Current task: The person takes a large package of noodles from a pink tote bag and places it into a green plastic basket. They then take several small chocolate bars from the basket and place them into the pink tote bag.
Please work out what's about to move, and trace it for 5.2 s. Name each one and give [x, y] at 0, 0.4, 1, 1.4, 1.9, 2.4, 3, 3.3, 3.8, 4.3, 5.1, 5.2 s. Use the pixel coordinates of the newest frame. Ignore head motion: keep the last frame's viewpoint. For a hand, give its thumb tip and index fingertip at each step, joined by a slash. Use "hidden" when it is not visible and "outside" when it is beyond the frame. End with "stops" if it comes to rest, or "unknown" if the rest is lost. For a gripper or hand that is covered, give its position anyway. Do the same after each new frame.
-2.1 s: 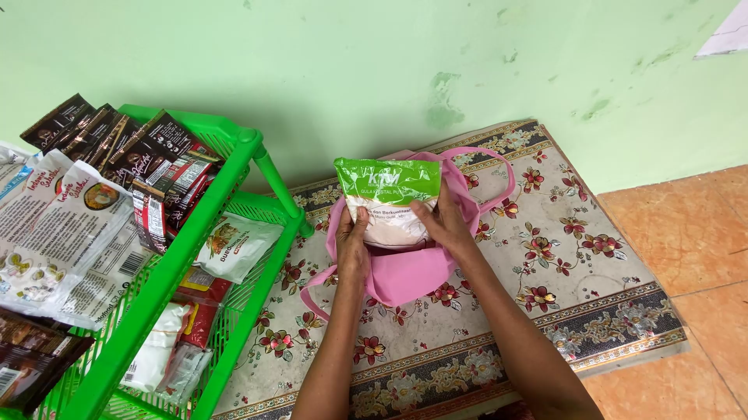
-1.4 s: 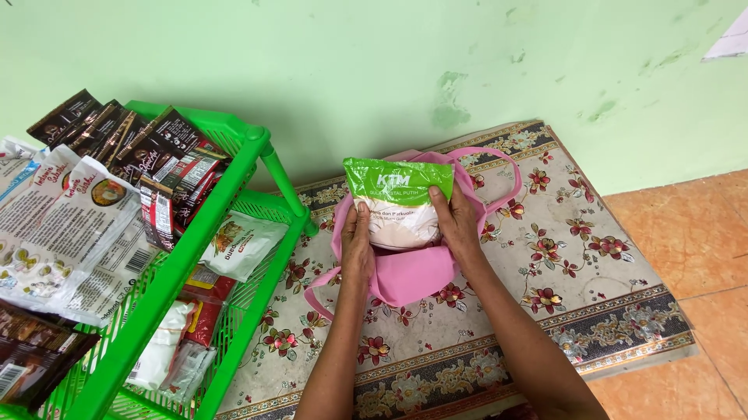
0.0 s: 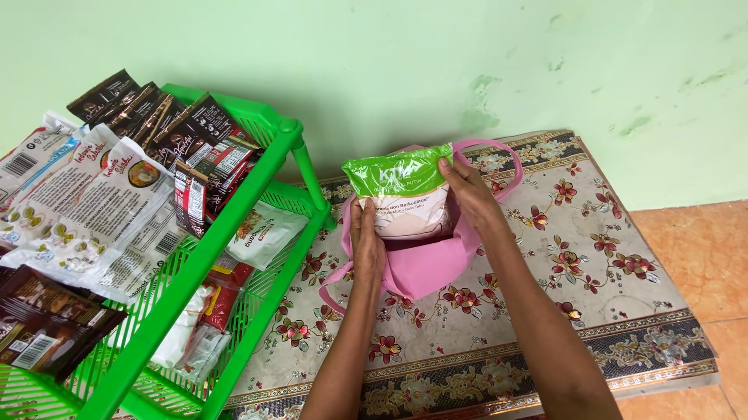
green and white KTM sugar packet: [402, 191] [404, 197] [405, 198] [402, 201] [400, 200] [400, 196] [405, 198] [404, 197] [406, 203] [408, 208] stops
left hand: [366, 202]/[365, 196] [378, 198]/[372, 188] [373, 198]/[366, 182] [364, 195]/[371, 186] [351, 201]/[361, 192] [398, 214]/[361, 178] [402, 210]/[376, 182] [403, 213]/[373, 180] [377, 198]/[363, 170] [356, 199]/[357, 188] [359, 196]/[367, 202] [356, 195]/[364, 199]
right hand: [450, 161]/[436, 164] [447, 171]/[434, 176] [450, 172]/[435, 180] [446, 176]/[436, 189] [423, 212]/[424, 176] [417, 203]/[419, 179] [434, 190]/[426, 183] [435, 188]/[426, 175] [435, 186]/[433, 177] [443, 184]/[437, 165] [442, 178]/[436, 177] [449, 175]/[436, 169]

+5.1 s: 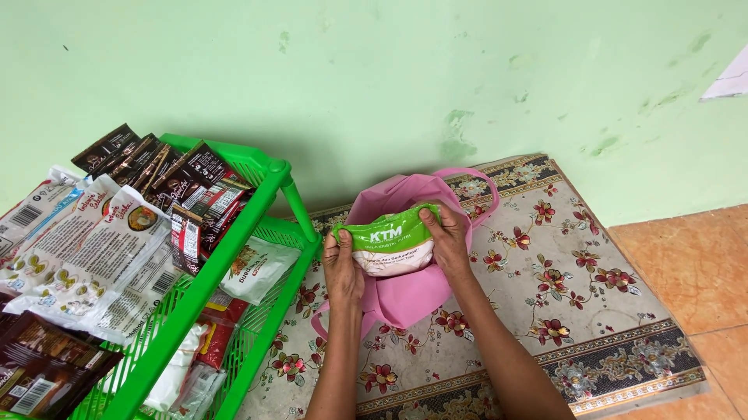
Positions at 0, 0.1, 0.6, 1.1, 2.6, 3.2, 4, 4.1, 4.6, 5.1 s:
green and white KTM sugar packet: [389, 241] [387, 241] [385, 234] [387, 226] [389, 217] stops
left hand: [343, 230]/[351, 235] [340, 229]/[347, 232] [337, 229]/[339, 216] [401, 259]/[361, 223] [405, 260]/[359, 221] [400, 258]/[360, 224] stops
right hand: [418, 209]/[413, 208] [423, 206]/[412, 201] [409, 219]/[404, 221] [412, 210]/[404, 214] [403, 239]/[417, 203] [403, 238]/[416, 201] [407, 228]/[419, 200] [407, 223]/[416, 198] [423, 207]/[423, 204] [399, 238]/[418, 198]

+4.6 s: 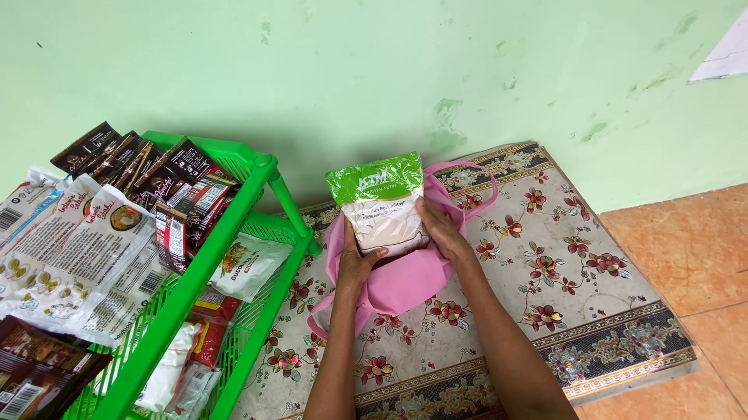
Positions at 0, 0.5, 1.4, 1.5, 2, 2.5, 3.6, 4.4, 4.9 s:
left hand: [392, 248]/[351, 216] [392, 246]/[350, 214] [395, 248]/[352, 213] [394, 248]/[352, 214] [393, 248]/[351, 213] [378, 232]/[347, 211] [367, 228]/[347, 210] stops
right hand: [414, 197]/[414, 195] [391, 230]/[409, 189] [388, 211]/[406, 186] [395, 206]/[407, 187] [411, 199]/[411, 189] [410, 199]/[408, 189] [405, 199]/[403, 188] [391, 216]/[403, 192] [397, 214]/[404, 191]

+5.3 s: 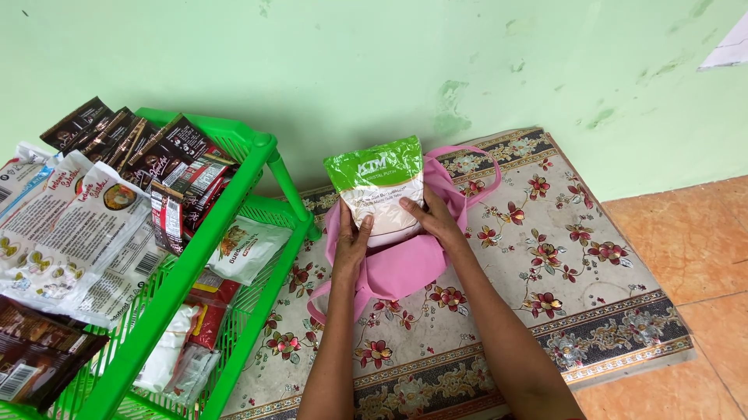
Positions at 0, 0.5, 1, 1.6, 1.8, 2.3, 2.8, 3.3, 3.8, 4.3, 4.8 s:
green and white KTM sugar packet: [379, 190] [383, 189] [408, 172] [409, 171] [406, 176] [399, 189] [395, 193] [384, 200] [378, 208] [377, 209] [397, 210]
left hand: [371, 212]/[343, 194] [373, 216]/[341, 193] [376, 216]/[324, 186] [374, 216]/[360, 199] [374, 213]/[358, 198] [360, 212]/[350, 208] [356, 212]/[352, 224] [349, 212]/[344, 228] [355, 207]/[350, 221] [357, 210]/[354, 223] [380, 217]/[371, 213]
right hand: [399, 198]/[404, 183] [402, 194]/[404, 192] [429, 183]/[430, 167] [429, 184]/[429, 168] [432, 179]/[428, 164] [436, 174]/[428, 167] [443, 175]/[439, 170] [416, 181]/[442, 158] [397, 193]/[388, 169] [394, 195]/[386, 176] [439, 170]/[442, 151]

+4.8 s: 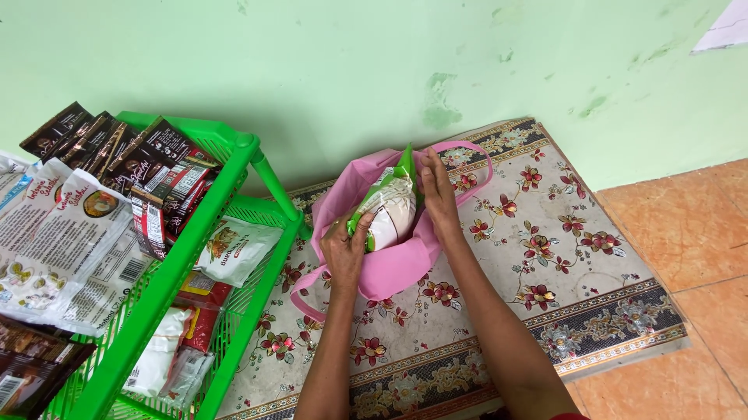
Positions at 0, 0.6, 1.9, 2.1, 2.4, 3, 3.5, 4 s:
green and white KTM sugar packet: [387, 208] [388, 211] [379, 208] [378, 206] [375, 206] [367, 205] [358, 205] [356, 204]
left hand: [369, 215]/[361, 212] [365, 217]/[360, 208] [382, 228]/[351, 198] [381, 241]/[350, 205] [375, 232]/[349, 220] [358, 216]/[324, 206] [348, 213]/[293, 206] [366, 220]/[320, 192]
right hand: [427, 165]/[431, 146] [434, 167]/[429, 169] [435, 168]/[432, 167] [431, 170]/[428, 167] [422, 173]/[422, 171] [405, 184]/[416, 160] [371, 209]/[362, 194] [366, 209]/[358, 198]

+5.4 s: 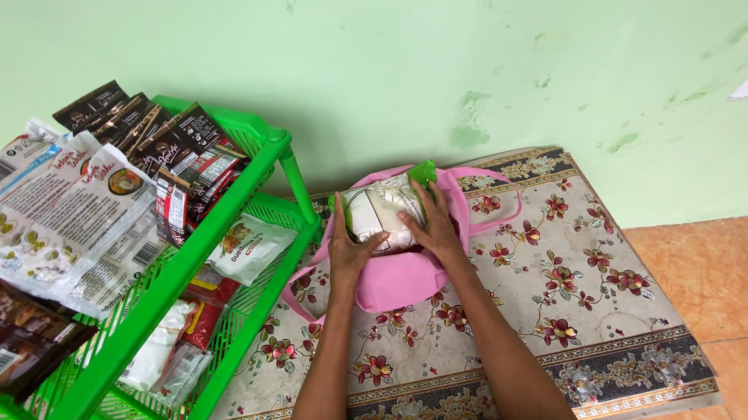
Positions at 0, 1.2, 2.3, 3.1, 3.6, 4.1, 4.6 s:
green and white KTM sugar packet: [382, 211] [396, 213] [393, 215] [396, 223] [394, 225] [396, 232] [398, 231]
left hand: [391, 230]/[334, 187] [390, 246]/[340, 187] [396, 254]/[339, 196] [379, 236]/[331, 202] [375, 236]/[333, 204] [377, 247]/[360, 205] [381, 252]/[366, 207]
right hand: [398, 216]/[412, 180] [431, 200]/[448, 172] [421, 230]/[422, 197] [434, 216]/[431, 200] [428, 229]/[429, 203] [446, 220]/[444, 203] [442, 227]/[451, 202]

